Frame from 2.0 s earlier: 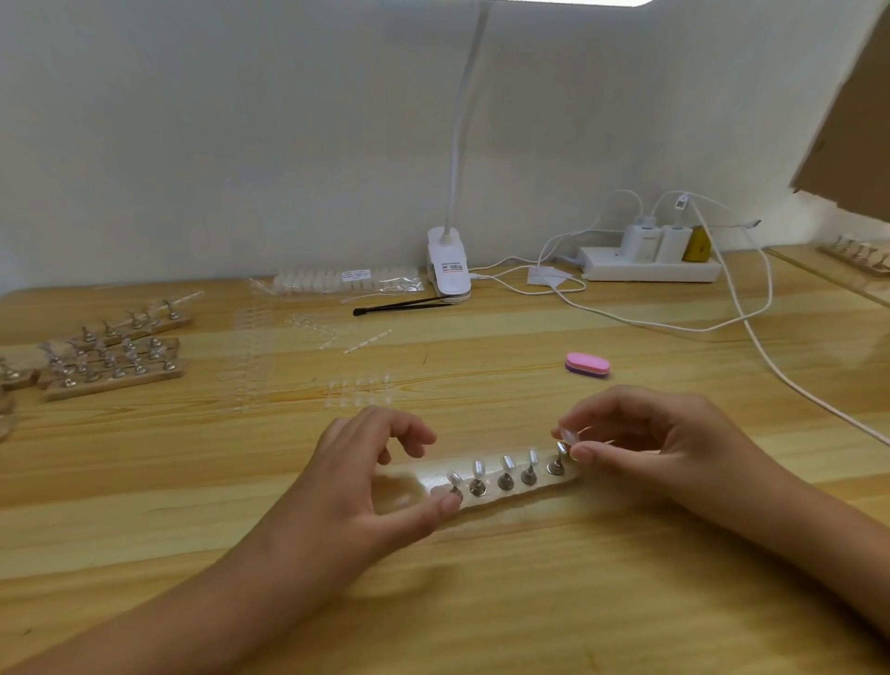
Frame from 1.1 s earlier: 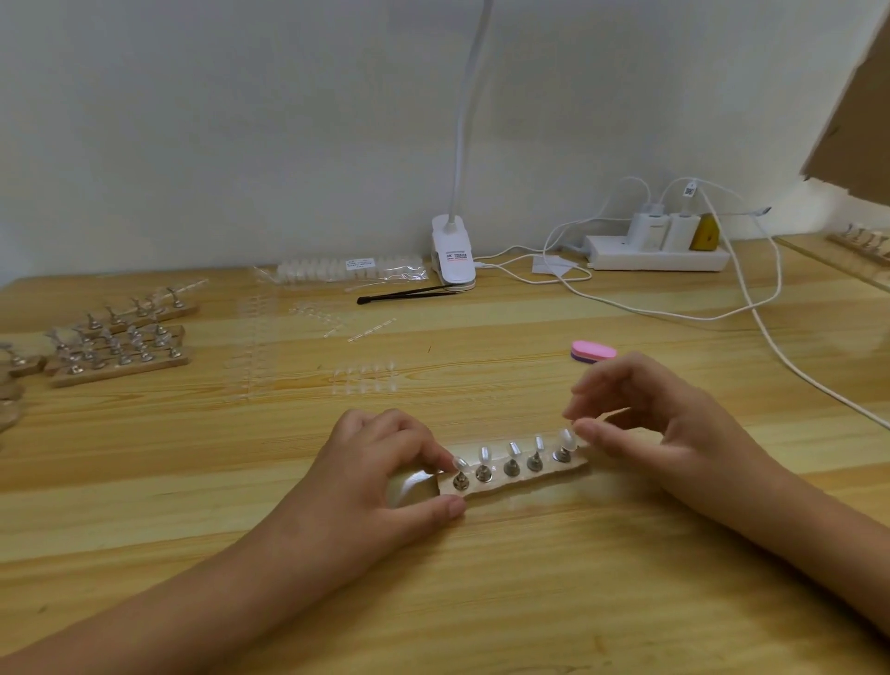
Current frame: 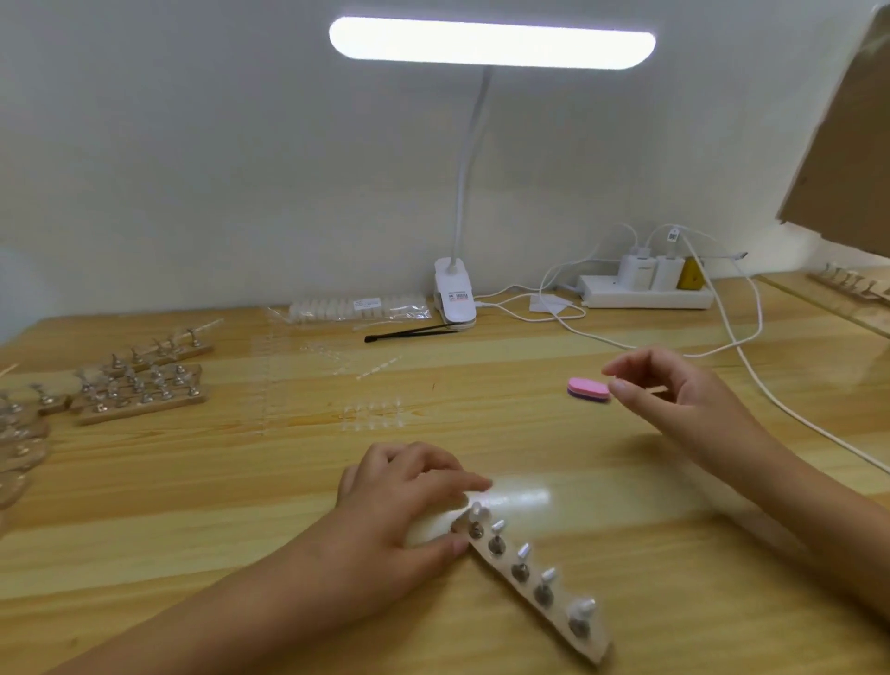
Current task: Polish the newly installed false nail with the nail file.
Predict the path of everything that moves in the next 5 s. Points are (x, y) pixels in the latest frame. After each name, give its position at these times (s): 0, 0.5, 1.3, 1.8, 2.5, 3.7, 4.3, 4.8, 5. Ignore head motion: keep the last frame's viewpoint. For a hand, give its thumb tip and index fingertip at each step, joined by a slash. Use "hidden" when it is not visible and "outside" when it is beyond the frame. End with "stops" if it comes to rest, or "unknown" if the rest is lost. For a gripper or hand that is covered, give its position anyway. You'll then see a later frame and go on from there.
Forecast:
wooden nail holder block: (528, 585) (546, 591) stops
pink and purple nail buffer: (588, 390) (562, 383) (568, 462) (523, 413) (516, 443) (508, 439) (502, 451) stops
metal stand with clear false nail: (476, 523) (502, 492) (498, 465) (480, 430) (493, 447) (492, 446) (486, 447) stops
metal stand with clear false nail: (498, 539) (532, 557) stops
left hand: (481, 537)/(504, 497) (511, 499)/(512, 489) (505, 474)/(510, 472) (489, 446)/(482, 445) (497, 460)/(488, 463) (487, 444)/(486, 454) (487, 454)/(496, 437) stops
right hand: (607, 387)/(600, 375) (564, 391)/(554, 383) (557, 450)/(526, 455) (530, 414)/(499, 398) (517, 443)/(497, 428) (516, 435)/(494, 422) (511, 447)/(482, 420) stops

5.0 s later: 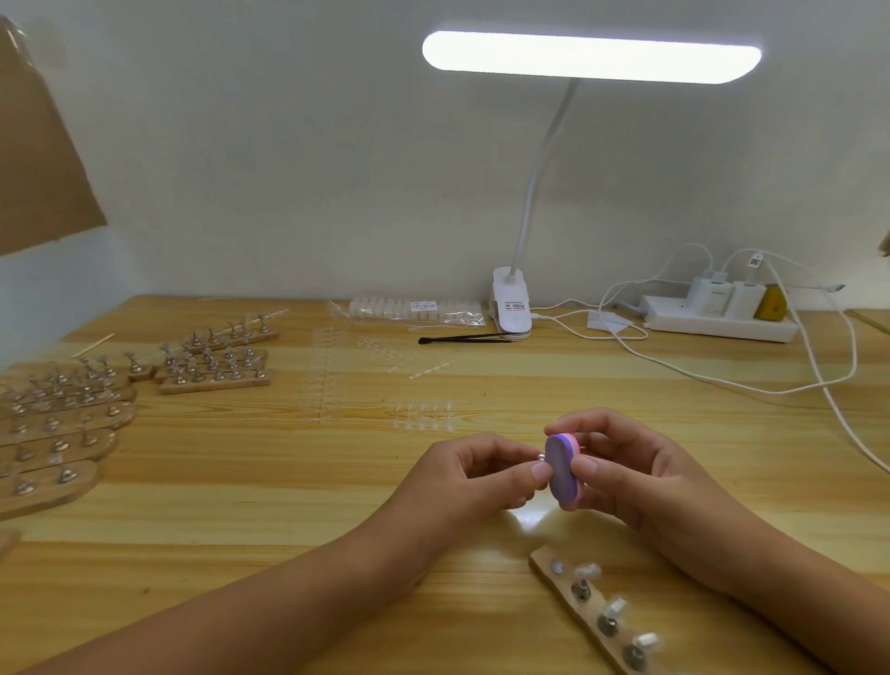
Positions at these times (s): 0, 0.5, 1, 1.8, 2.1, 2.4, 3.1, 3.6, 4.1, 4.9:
pink and purple nail buffer: (563, 466) (570, 460) (551, 483) (585, 421) (569, 431) (560, 457) (564, 458) (584, 436) (569, 481) (569, 432)
metal stand with clear false nail: (541, 459) (539, 460) (538, 458) (537, 451) (536, 449) (535, 451) (535, 463) (542, 470) (537, 471) (544, 480)
left hand: (545, 466)/(552, 458) (542, 465)/(548, 465) (543, 453)/(547, 456) (544, 454)/(544, 456) (542, 452)/(543, 453) (545, 452)/(544, 456) (549, 472)/(540, 475) (557, 474)/(543, 474) (558, 477)/(542, 484) (562, 489)/(549, 490)
right hand: (568, 465)/(543, 433) (572, 465)/(564, 440) (547, 479)/(551, 455) (593, 425)/(600, 403) (593, 442)/(583, 411) (570, 465)/(568, 434) (564, 449)/(554, 435) (591, 429)/(583, 416) (558, 471)/(553, 459) (583, 426)/(574, 411)

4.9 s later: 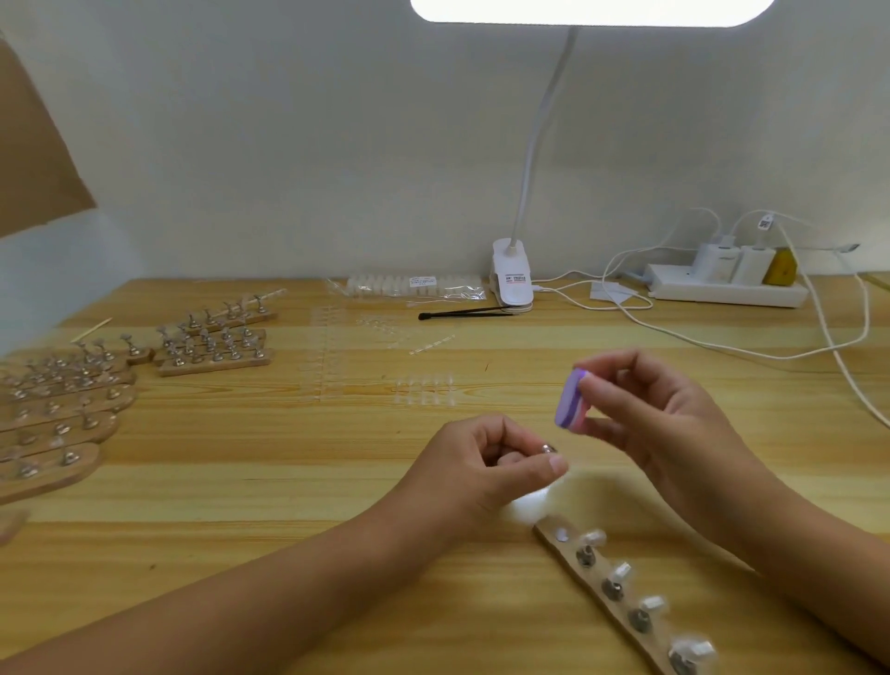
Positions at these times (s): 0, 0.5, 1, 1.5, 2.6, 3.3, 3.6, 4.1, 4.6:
pink and purple nail buffer: (573, 399) (580, 445) (574, 411) (585, 442) (583, 439) (588, 467) (594, 449) (588, 404) (581, 466)
left hand: (566, 458)/(553, 459) (558, 441)/(544, 446) (563, 456)/(550, 459) (558, 444)/(545, 447) (562, 441)/(548, 448) (567, 451)/(556, 455) stops
right hand: (587, 393)/(577, 379) (578, 431)/(572, 421) (595, 409)/(578, 390) (585, 426)/(585, 410) (588, 430)/(562, 410) (579, 447)/(559, 435) (589, 427)/(569, 414) (606, 394)/(579, 375) (581, 446)/(556, 434)

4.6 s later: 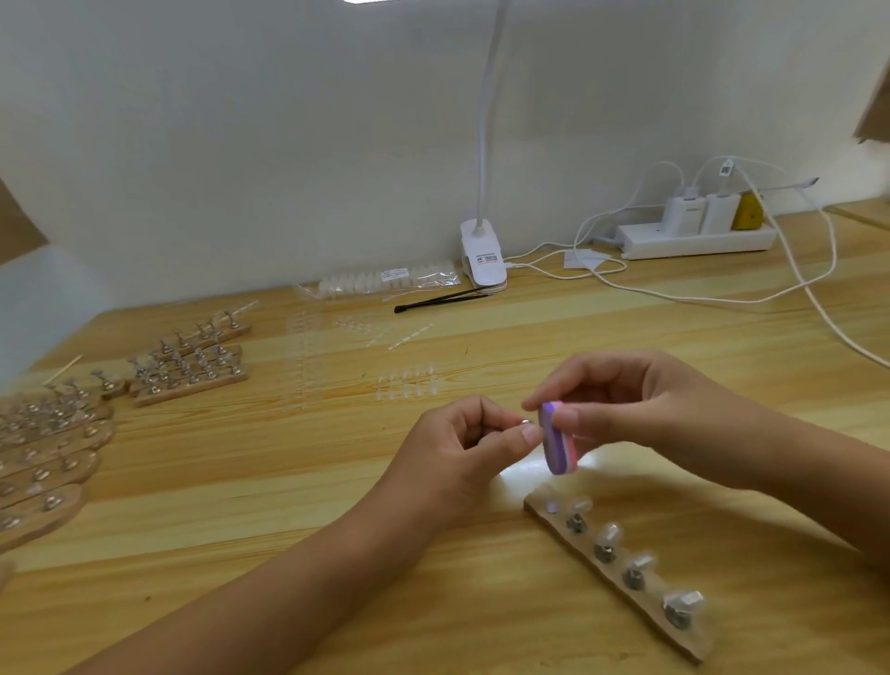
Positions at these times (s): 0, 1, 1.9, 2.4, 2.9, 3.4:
pink and purple nail buffer: (558, 437) (556, 435) (577, 444) (558, 371) (556, 428) (571, 373)
metal stand with clear false nail: (527, 423) (525, 425) (533, 428) (532, 414) (534, 419) (522, 404)
left hand: (542, 428)/(533, 434) (550, 444)/(538, 447) (556, 434)/(545, 442) (534, 421)/(527, 429) (540, 429)/(531, 433) (529, 410)/(524, 417)
right hand: (555, 418)/(530, 409) (551, 415)/(521, 406) (560, 419)/(535, 414) (580, 356)/(564, 345) (556, 410)/(541, 398) (582, 349)/(566, 344)

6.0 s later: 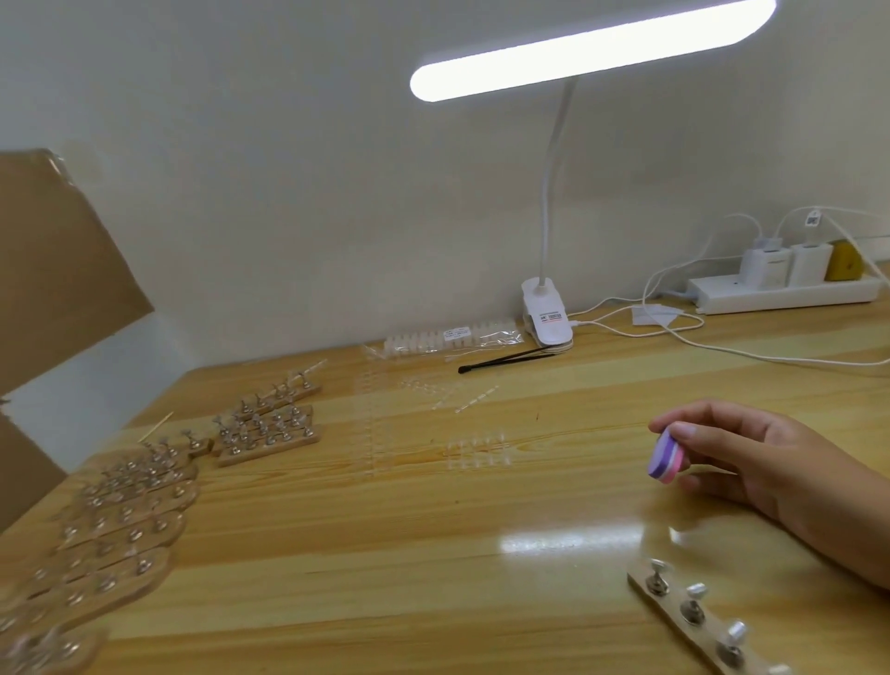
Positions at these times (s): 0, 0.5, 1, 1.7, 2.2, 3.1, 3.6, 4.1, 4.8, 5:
pink and purple nail buffer: hidden hidden hidden (676, 434) (679, 440) (654, 501) (629, 517) (645, 483) stops
metal stand with clear false nail: (693, 605) (693, 605) (693, 605) (676, 603) (644, 537) (580, 469) (591, 465) (586, 467) (604, 483) (600, 482)

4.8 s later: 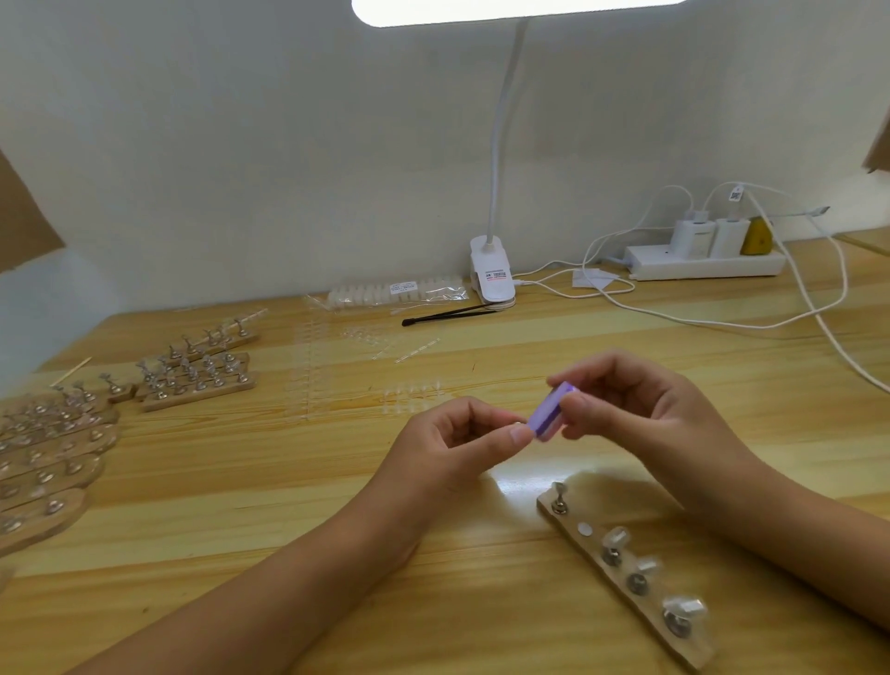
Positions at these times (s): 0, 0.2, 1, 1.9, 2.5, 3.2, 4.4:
pink and purple nail buffer: (552, 412) (549, 416) (564, 399) (553, 413) (549, 438) (550, 427) (528, 436)
metal stand with clear false nail: (526, 425) (523, 423) (521, 422) (535, 440) (532, 428) (525, 423) (519, 408)
left hand: (533, 433)/(530, 428) (531, 431)/(527, 427) (524, 436)/(523, 424) (543, 453)/(536, 438) (539, 443)/(536, 430) (536, 436)/(532, 429) (520, 425)/(526, 416)
right hand: (573, 410)/(549, 390) (566, 411)/(544, 386) (584, 385)/(558, 373) (573, 402)/(540, 383) (558, 427)/(529, 409) (562, 414)/(533, 395) (549, 434)/(534, 412)

